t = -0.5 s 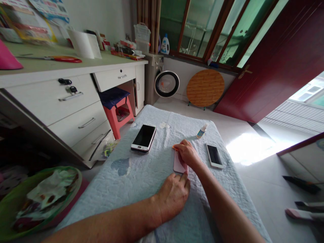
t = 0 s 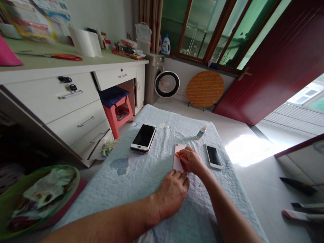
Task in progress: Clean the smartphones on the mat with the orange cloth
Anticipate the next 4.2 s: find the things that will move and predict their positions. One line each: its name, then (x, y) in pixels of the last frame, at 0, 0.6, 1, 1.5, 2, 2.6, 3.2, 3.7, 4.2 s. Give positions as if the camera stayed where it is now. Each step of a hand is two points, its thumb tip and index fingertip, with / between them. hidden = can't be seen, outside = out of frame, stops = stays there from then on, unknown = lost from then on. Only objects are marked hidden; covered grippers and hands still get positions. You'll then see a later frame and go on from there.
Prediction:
left hand: (185, 187)/(188, 182) (182, 181)/(181, 182) stops
right hand: (181, 157)/(178, 157) (182, 158)/(181, 160) (182, 158)/(178, 159) (184, 160)/(180, 159) (184, 155)/(181, 155) (182, 157)/(180, 155) (178, 161)/(174, 164) (177, 161)/(175, 162) (186, 152)/(183, 153)

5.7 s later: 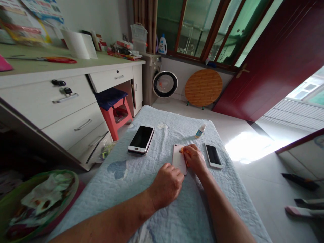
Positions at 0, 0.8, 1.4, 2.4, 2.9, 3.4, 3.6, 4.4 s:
orange cloth: (184, 153) (193, 173) (181, 167) (184, 159) (179, 147) (176, 153) (179, 165) (187, 157)
left hand: (181, 181)/(180, 184) (178, 172)/(171, 165) (177, 172)/(172, 161) (178, 173)/(173, 164) (177, 174)/(173, 165) (179, 174)/(173, 164) stops
right hand: (185, 152)/(182, 152) (189, 172)/(185, 171) (178, 162)/(176, 163) (183, 155)/(181, 155) (180, 145)/(178, 144) (177, 151)/(174, 153) (179, 161)/(175, 162) (188, 155)/(185, 154)

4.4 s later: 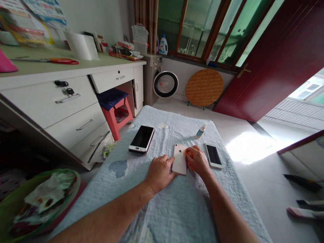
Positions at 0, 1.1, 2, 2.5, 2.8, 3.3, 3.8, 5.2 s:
orange cloth: (187, 157) (186, 157) (185, 164) (182, 167) (186, 162) (185, 163) (185, 162) (184, 160)
left hand: (178, 174)/(175, 162) (178, 173)/(175, 162) (178, 173)/(175, 161) (178, 173)/(172, 163) (178, 173)/(173, 163) (176, 169)/(173, 162) (176, 169)/(173, 160) (177, 159)/(176, 152)
right hand: (188, 154)/(185, 154) (187, 153)/(185, 154) (183, 163)/(182, 163) (182, 168)/(181, 168) (184, 161)/(183, 161) (184, 161)/(183, 160) (184, 159)/(183, 159) (183, 158)/(182, 158)

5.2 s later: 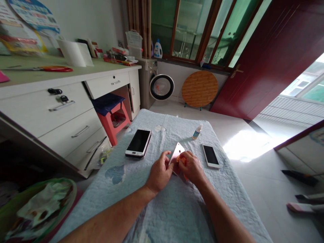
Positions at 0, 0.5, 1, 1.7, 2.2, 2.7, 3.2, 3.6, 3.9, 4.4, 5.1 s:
rose-gold iPhone with white front: (176, 157) (170, 151) (173, 159) (176, 160) (177, 161) (178, 161) (175, 161) (175, 161) (187, 155) (217, 152) (215, 155)
orange cloth: (181, 161) (190, 160) (189, 158) (197, 160) stops
left hand: (174, 162)/(172, 154) (165, 155)/(168, 148) (175, 168)/(176, 171) (181, 174)/(180, 175) (167, 164)/(172, 158) (169, 163)/(173, 160) (164, 160)/(170, 155) (162, 157)/(167, 149) (164, 158)/(166, 148) stops
right hand: (180, 160)/(179, 160) (191, 155)/(188, 153) (190, 153)/(189, 151) (181, 160)/(180, 156) (183, 160)/(181, 153) (180, 158)/(181, 157) (172, 164)/(178, 155) (175, 167)/(178, 151) (183, 160)/(189, 145) (209, 152)/(218, 145) (208, 156)/(217, 148)

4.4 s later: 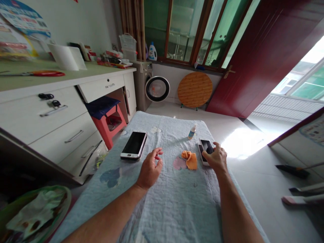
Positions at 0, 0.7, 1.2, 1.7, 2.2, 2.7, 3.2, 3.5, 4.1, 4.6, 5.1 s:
rose-gold iPhone with white front: (209, 150) (208, 153) (207, 153) (207, 153) (203, 153) stops
orange cloth: (190, 160) (190, 160) (190, 160) (190, 160) (190, 160) (187, 158) (185, 156) stops
large white smartphone: (134, 144) (134, 144) (134, 144) (134, 144) (134, 144) (136, 143) (136, 143) (136, 143) (136, 139) (163, 156) (164, 158)
left hand: (160, 160)/(162, 149) (161, 160)/(163, 150) (161, 160)/(163, 150) (161, 160)/(163, 150) (152, 150)/(151, 139) (142, 146)/(131, 137) (140, 147)/(130, 136) (140, 147)/(129, 135) (140, 144)/(129, 130) (165, 163)/(162, 146) (169, 163)/(163, 151)
right hand: (204, 151)/(213, 143) (203, 155)/(212, 146) (203, 155)/(212, 147) (202, 155)/(211, 147) (194, 151)/(197, 141) (190, 156)/(188, 149) (188, 157)/(187, 149) (186, 158)/(185, 150) (185, 159)/(184, 150) (184, 158)/(183, 153) (184, 159)/(182, 156)

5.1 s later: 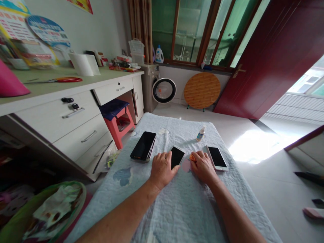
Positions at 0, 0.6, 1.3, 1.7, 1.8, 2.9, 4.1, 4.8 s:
orange cloth: (193, 157) (192, 158) (193, 157) (193, 158) (193, 157) (184, 161) (184, 159) (185, 163)
large white smartphone: (173, 160) (172, 161) (172, 161) (172, 161) (173, 161) (179, 163) stops
left hand: (177, 165)/(172, 152) (151, 147)/(142, 139) (163, 150)/(160, 139) (172, 176)/(169, 154) (172, 177)/(170, 154) (179, 181)/(177, 160) (180, 183)/(178, 162) (180, 182)/(178, 162)
right hand: (192, 161)/(191, 158) (193, 159)/(191, 158) (194, 159)/(193, 153) (194, 159)/(193, 158) (195, 158)/(193, 157) (186, 162)/(181, 162) (185, 159)/(184, 160) (188, 167)/(182, 157)

